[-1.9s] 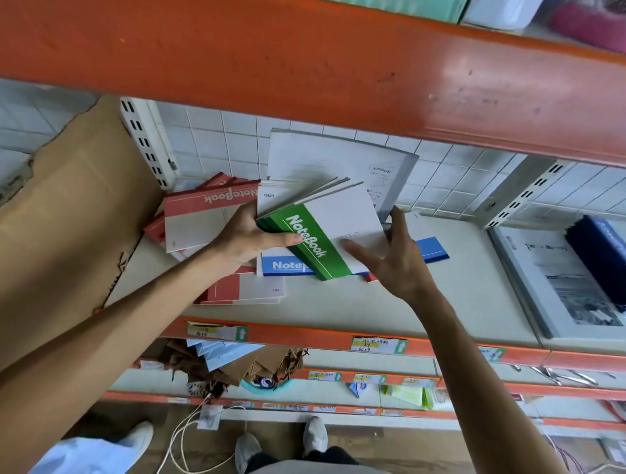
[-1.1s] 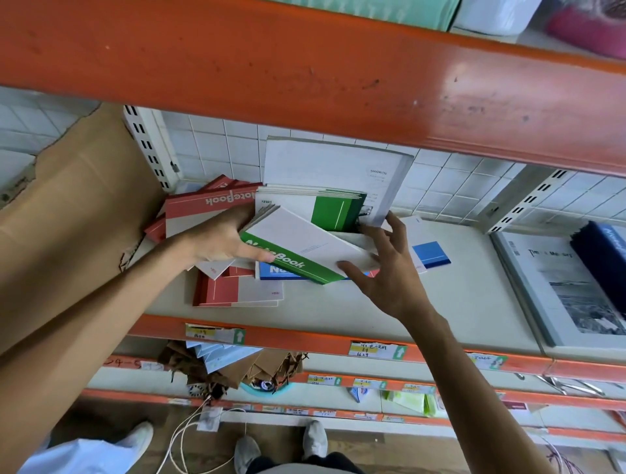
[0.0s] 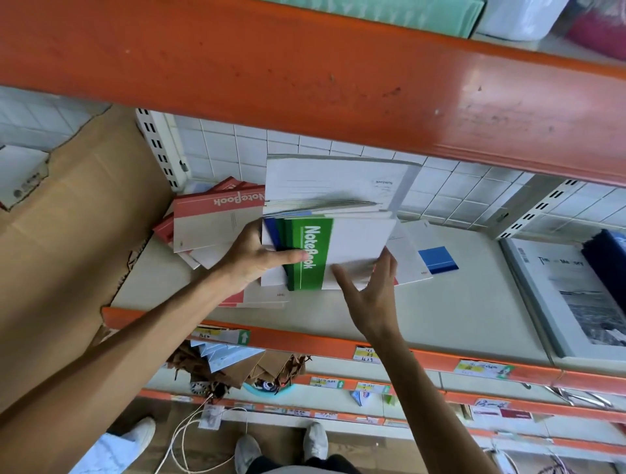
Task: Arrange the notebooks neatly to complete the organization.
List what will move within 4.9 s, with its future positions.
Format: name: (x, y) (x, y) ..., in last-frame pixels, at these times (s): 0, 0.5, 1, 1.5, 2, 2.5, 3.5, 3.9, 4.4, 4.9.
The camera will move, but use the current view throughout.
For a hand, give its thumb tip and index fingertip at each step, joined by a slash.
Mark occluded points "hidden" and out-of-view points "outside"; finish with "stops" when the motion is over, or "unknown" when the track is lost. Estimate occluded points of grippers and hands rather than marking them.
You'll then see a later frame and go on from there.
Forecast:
green and white notebook: (339, 252) (350, 258) (351, 246) (323, 252) (339, 266) (337, 274) (327, 254) (326, 260) (326, 262) (319, 264)
green and white notebook: (318, 208) (318, 207) (288, 211) (322, 207) (320, 211) (295, 218) (381, 201) (341, 210) (344, 210) hidden
large white Time & Memory notebook: (337, 191) (337, 190) (336, 186) (339, 190) (338, 182) (339, 180) (284, 183) (347, 186) (342, 185) (337, 200)
right hand: (335, 267)/(369, 242) (360, 275)/(368, 255) (386, 274)/(388, 259) (345, 279)/(352, 254) (352, 253)/(351, 227) (300, 254)/(304, 231) (422, 217)/(436, 203) (351, 278)/(349, 265) (378, 260)/(375, 253) (373, 259)/(386, 239)

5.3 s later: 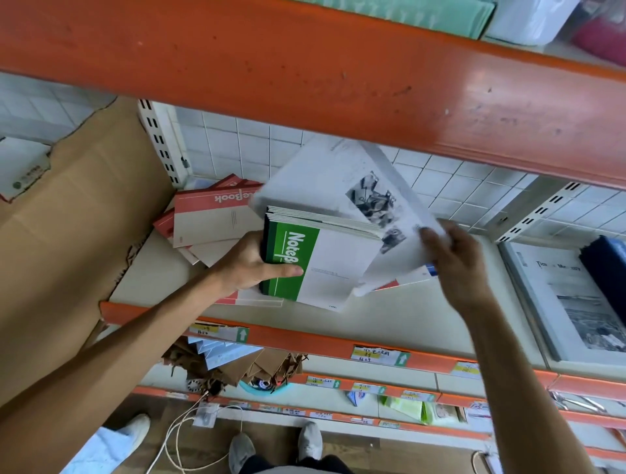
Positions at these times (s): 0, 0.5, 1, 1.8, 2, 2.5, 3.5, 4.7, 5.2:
green and white notebook: (320, 264) (334, 255) (342, 254) (328, 261) (327, 260) (383, 311) outside outside outside
large white Time & Memory notebook: (354, 203) (424, 229) (388, 203) (348, 202) (347, 199) (401, 226) outside outside outside
left hand: (298, 275)/(302, 241) (309, 254)/(315, 225) (316, 254)/(318, 239) (308, 271)/(303, 217) (306, 274)/(306, 233) (361, 287)/(362, 287) outside outside outside
right hand: (423, 230)/(419, 233) (464, 183)/(465, 175) (367, 176)/(382, 159) (353, 279)/(371, 245) (347, 281)/(364, 256) (408, 323)/(398, 306) outside outside outside

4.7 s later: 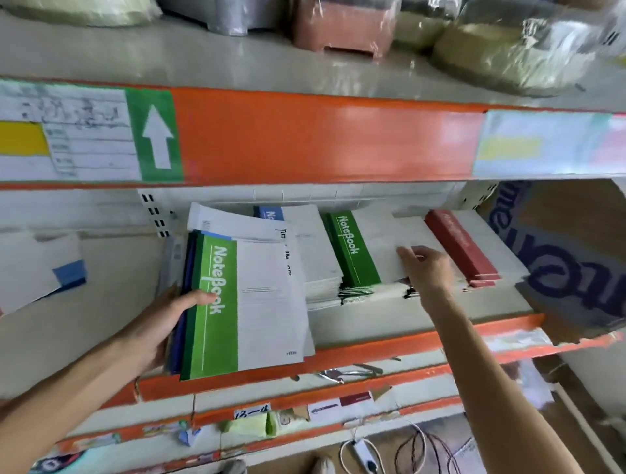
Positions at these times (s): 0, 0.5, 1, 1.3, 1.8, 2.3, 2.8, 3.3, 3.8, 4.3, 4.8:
green and white notebook: (246, 305) (285, 289) (291, 289) (286, 288) (310, 279) (370, 248) (365, 245) (345, 242) stops
blue and white notebook: hidden hidden hidden hidden (265, 300) (268, 299) (275, 301) (284, 303) (297, 261) (301, 243) (295, 242)
blue and white notebook: hidden hidden hidden hidden hidden hidden hidden hidden (229, 300) (150, 319) (197, 301)
large white Time & Memory notebook: (249, 230) (266, 214) (270, 229) (268, 230) (259, 228) (259, 231) (262, 232) (255, 235) (211, 233) (144, 243) (189, 223)
left hand: (229, 293)/(226, 285) (238, 288)/(244, 283) (265, 283)/(261, 280) (247, 267)/(258, 275) (253, 281)/(258, 286) (234, 279)/(233, 283) (246, 282)/(244, 284) (249, 287)/(237, 290) (204, 292)/(202, 290) (118, 315)/(126, 310) (182, 295)/(180, 283)
right hand: (401, 249)/(402, 262) (388, 255)/(402, 252) (316, 298)/(338, 309) (315, 298)/(330, 305) (344, 283)/(353, 283) (390, 253)/(398, 252) (386, 248)/(399, 246) (293, 303)/(316, 291) (317, 255)/(331, 264) (316, 237)/(328, 242) (242, 300)/(259, 304)

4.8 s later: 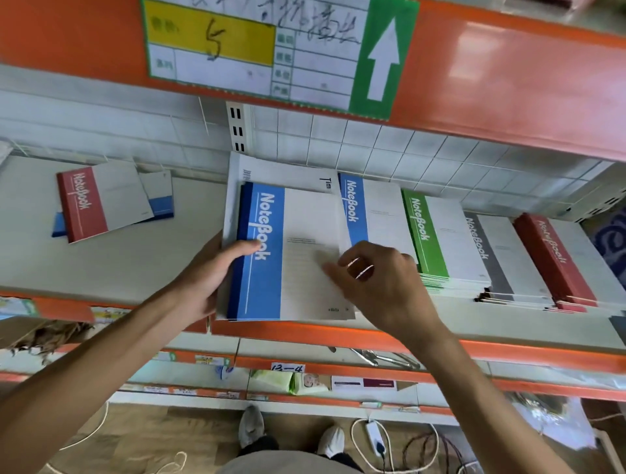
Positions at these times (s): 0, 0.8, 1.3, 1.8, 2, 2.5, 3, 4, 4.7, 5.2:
blue and white notebook: (291, 254) (260, 258) (369, 215) (364, 215) (364, 215) (364, 215) hidden hidden hidden hidden
blue and white notebook: hidden (217, 280) (247, 251) (258, 250) (270, 248) (277, 244) (373, 210) (376, 217) (386, 216) (386, 216)
green and white notebook: hidden hidden hidden hidden hidden (191, 259) (259, 248) (270, 249) (292, 232) (470, 224)
large white Time & Memory notebook: (286, 177) (245, 181) (222, 169) (238, 165) (241, 161) (216, 162) (226, 167) (238, 168) (250, 143) (302, 135)
left hand: (269, 246)/(265, 234) (233, 247)/(236, 243) (212, 240)/(213, 229) (224, 237)/(228, 226) (232, 238)/(235, 225) (220, 243)/(230, 226) (225, 243)/(227, 223) (233, 242)/(234, 226) (235, 206)/(250, 204) (274, 207)/(281, 198)
right hand: (326, 263)/(340, 271) (310, 252)/(319, 269) (401, 217)/(407, 222) (392, 214)/(402, 220) (303, 246)/(319, 254) (304, 247)/(314, 268) (398, 215)/(398, 225) (382, 231)/(403, 215) (325, 236)/(336, 246) (494, 226)/(507, 235)

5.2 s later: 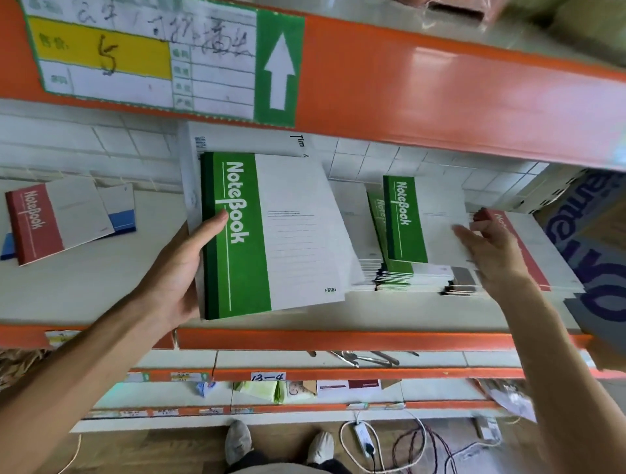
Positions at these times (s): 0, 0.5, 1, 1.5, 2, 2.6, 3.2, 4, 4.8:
green and white notebook: (427, 221) (413, 231) (411, 233) (414, 214) hidden hidden hidden hidden hidden
green and white notebook: (274, 235) (316, 243) (338, 244) (378, 237) (430, 220) (428, 231) (445, 229) (445, 229) hidden
green and white notebook: hidden hidden hidden hidden (326, 249) (311, 241) (317, 245) (444, 231) (411, 232)
large white Time & Memory notebook: (252, 143) (277, 151) (292, 154) (312, 156) (311, 159) (300, 155) (306, 159) (307, 156) (303, 161)
left hand: (228, 215)/(237, 206) (255, 222)/(261, 213) (272, 222)/(280, 214) (308, 230)/(308, 209) (302, 225)/(305, 211) (281, 216)/(286, 204) (289, 222)/(293, 207) (287, 217)/(290, 209) (286, 227)/(288, 218)
right hand: (448, 221)/(461, 230) (437, 230)/(445, 232) (431, 239)/(438, 237) (378, 238)/(382, 246) (428, 226)/(432, 236) (435, 226)/(442, 233) (425, 207)/(422, 215) (455, 222)/(466, 239) (425, 224)/(439, 229)

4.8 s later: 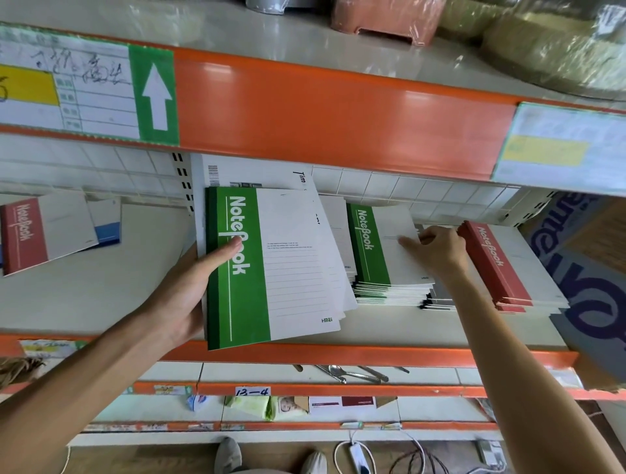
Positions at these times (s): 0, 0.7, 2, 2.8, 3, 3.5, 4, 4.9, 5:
green and white notebook: (389, 244) (375, 226) hidden hidden hidden hidden hidden hidden hidden
green and white notebook: (272, 266) (292, 272) (388, 245) (381, 227) hidden hidden hidden hidden hidden
green and white notebook: hidden hidden (260, 263) (292, 275) (384, 245) (395, 245) (380, 243) stops
large white Time & Memory notebook: (259, 176) (275, 179) (246, 174) (273, 182) (273, 243) (264, 247) (261, 251) (193, 306) (202, 301)
left hand: (242, 240)/(247, 230) (267, 248)/(269, 236) (230, 231)/(233, 228) (261, 238)/(265, 227) (250, 238)/(254, 226) (233, 244)/(237, 234) (231, 249)/(237, 238) (159, 315)/(155, 290) (160, 332)/(157, 287)
right hand: (402, 237)/(416, 242) (329, 266)/(340, 254) (405, 240)/(417, 239) (332, 259)/(334, 259) (407, 242)/(409, 240) (417, 235)/(417, 238) (389, 233)/(399, 228) (244, 320)/(242, 319) (255, 315)/(253, 317)

